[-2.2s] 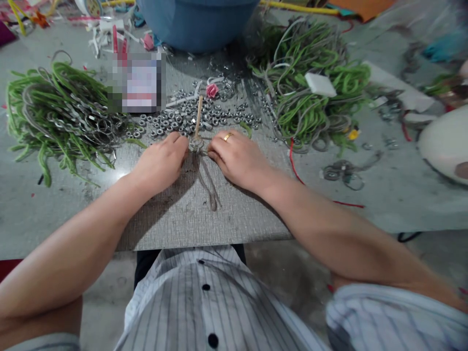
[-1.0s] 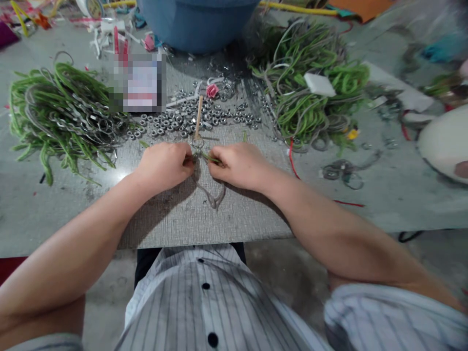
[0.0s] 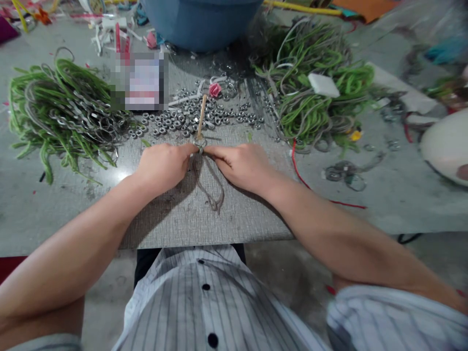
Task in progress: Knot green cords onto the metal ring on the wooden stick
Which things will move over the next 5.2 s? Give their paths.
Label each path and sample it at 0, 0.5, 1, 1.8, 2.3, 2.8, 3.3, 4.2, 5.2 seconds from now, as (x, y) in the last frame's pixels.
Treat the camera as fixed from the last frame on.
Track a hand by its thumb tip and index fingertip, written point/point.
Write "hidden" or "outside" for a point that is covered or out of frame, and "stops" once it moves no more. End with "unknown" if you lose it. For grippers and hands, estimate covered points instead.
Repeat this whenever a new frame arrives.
grey cord: (208, 183) (210, 192) (211, 196) (202, 167) (202, 167) (202, 167) (201, 164) (190, 171) (196, 165)
left hand: (184, 158)/(190, 152) (194, 162)/(185, 156) (185, 166)/(183, 167) (189, 188)/(189, 148) (189, 151)/(181, 138) (172, 147)/(182, 143) (180, 152)/(190, 157) (184, 160)/(193, 168) (185, 161)/(192, 163)
right hand: (216, 158)/(203, 152) (208, 163)/(210, 158) (214, 168)/(214, 171) (216, 185)/(211, 148) (218, 136)/(217, 123) (221, 139)/(218, 132) (213, 153)/(203, 154) (200, 169)/(193, 169) (199, 162)/(189, 148)

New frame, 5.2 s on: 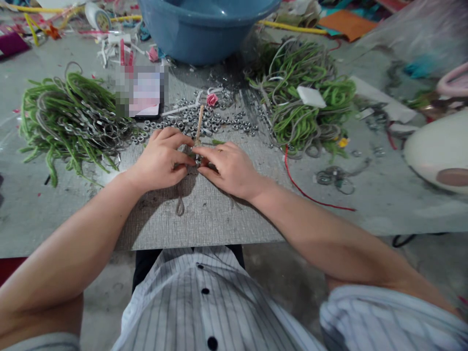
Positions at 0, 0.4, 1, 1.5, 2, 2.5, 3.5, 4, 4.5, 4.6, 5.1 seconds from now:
green cord: (197, 153) (197, 153) (209, 156) (208, 156) (202, 156) (200, 154) (202, 156) (200, 161) stops
grey cord: (195, 170) (195, 170) (205, 170) (205, 169) (205, 176) stops
left hand: (184, 165)/(191, 168) (186, 166)/(194, 167) (181, 161)/(188, 165) (183, 156)/(190, 156) (203, 162)/(197, 157) (201, 158)/(195, 167) (198, 161)/(196, 168) (190, 168)/(190, 169) (192, 167)/(192, 169) (193, 167)/(191, 169) (193, 164)/(190, 170)
right hand: (198, 167)/(189, 153) (198, 168)/(189, 150) (225, 139)/(217, 134) (221, 142)/(220, 146) (206, 156)/(206, 160) (201, 162)/(191, 159) (202, 162)/(199, 166) (203, 165)/(203, 169) stops

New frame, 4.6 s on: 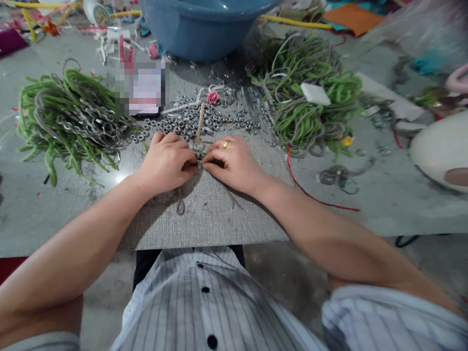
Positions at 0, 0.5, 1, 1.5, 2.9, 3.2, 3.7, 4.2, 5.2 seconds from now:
green cord: (200, 160) (200, 159) (197, 162) (180, 164) (177, 159) (192, 163) (201, 154) (206, 153) (206, 158)
left hand: (193, 166)/(192, 168) (193, 163)/(191, 169) (188, 167)/(188, 169) (154, 165)/(149, 169) (179, 138)/(177, 130) (194, 151)/(194, 146) (196, 161)/(209, 127) (204, 158)/(213, 149) (199, 159)/(203, 162)
right hand: (202, 164)/(202, 167) (202, 166)/(200, 167) (199, 167)/(197, 164) (199, 168)/(199, 165) (192, 190)/(181, 178) (195, 176)/(183, 169) (207, 155)/(204, 154) (206, 154)/(205, 153) (205, 151)/(217, 166)

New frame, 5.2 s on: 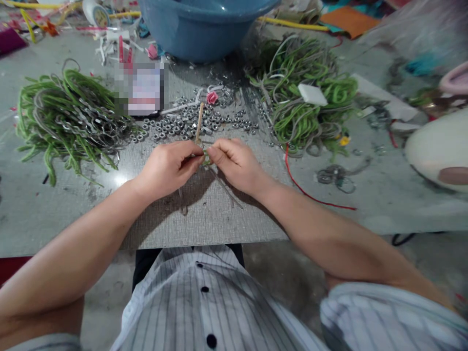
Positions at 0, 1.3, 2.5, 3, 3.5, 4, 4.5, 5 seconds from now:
left hand: (199, 159)/(203, 162) (189, 164)/(193, 169) (191, 164)/(193, 168) (192, 165)/(193, 168) (196, 167)/(197, 164) stops
right hand: (204, 151)/(216, 166) (199, 170)/(196, 164) (199, 168)/(198, 163) (203, 165)/(202, 167) (206, 164)/(205, 166) (234, 136)/(233, 137) (242, 133)/(239, 133) (240, 131)/(237, 131)

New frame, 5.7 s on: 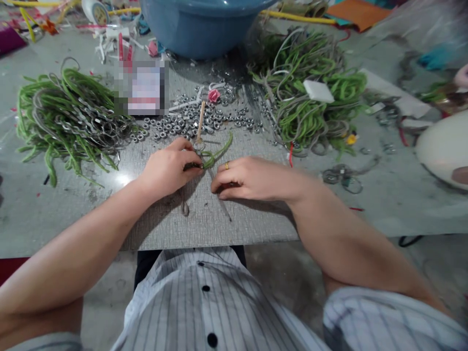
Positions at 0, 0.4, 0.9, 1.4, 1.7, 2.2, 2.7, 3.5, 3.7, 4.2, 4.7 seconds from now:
green cord: (213, 158) (213, 158) (206, 164) (203, 164) (205, 164) (206, 162) (209, 159) (209, 161) (209, 160) (209, 151) (209, 148)
grey cord: (214, 185) (212, 191) (202, 158) (202, 166) (202, 165) (203, 166) (205, 182) (213, 186) (212, 187) (189, 197) (205, 175)
left hand: (199, 170)/(200, 165) (197, 170)/(199, 166) (196, 170)/(197, 166) (197, 169)/(198, 166) (198, 166)/(198, 164) (198, 166)/(198, 164) (198, 166)/(198, 163) (201, 167)/(200, 163) (203, 168)/(201, 162) (185, 156)/(194, 160) (192, 155)/(198, 160)
right hand: (219, 197)/(213, 196) (216, 198)/(217, 201) (207, 156)/(207, 160) (204, 162)/(199, 165) (204, 171)/(203, 168) (203, 162)/(203, 166) (202, 183)/(197, 142) (210, 202)/(201, 131) (211, 203)/(200, 133) (195, 192)/(181, 191) (198, 169)/(198, 177)

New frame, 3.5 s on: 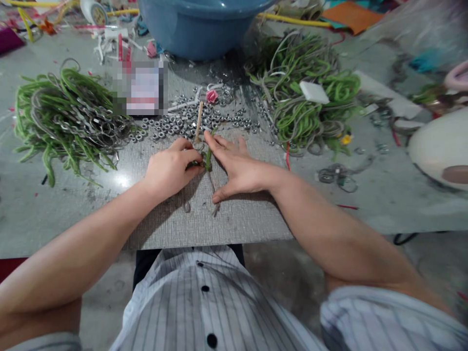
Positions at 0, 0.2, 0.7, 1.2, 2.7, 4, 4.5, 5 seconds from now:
green cord: (208, 161) (208, 160) (208, 151) (208, 148) (205, 154) (201, 161) (206, 153) (209, 153)
grey cord: (211, 185) (211, 186) (188, 197) (203, 175) (206, 182) (205, 184) (204, 185) (201, 182)
left hand: (199, 167)/(199, 163) (201, 168)/(200, 162) (184, 156)/(193, 160) (191, 155)/(196, 160) (193, 158)/(196, 164) (192, 166)/(195, 170) stops
right hand: (209, 202)/(200, 132) (209, 202)/(198, 133) (194, 192)/(180, 191) (196, 169)/(196, 177) (200, 173)/(198, 170) (203, 168)/(199, 166) (198, 176)/(197, 177) (199, 204)/(206, 204)

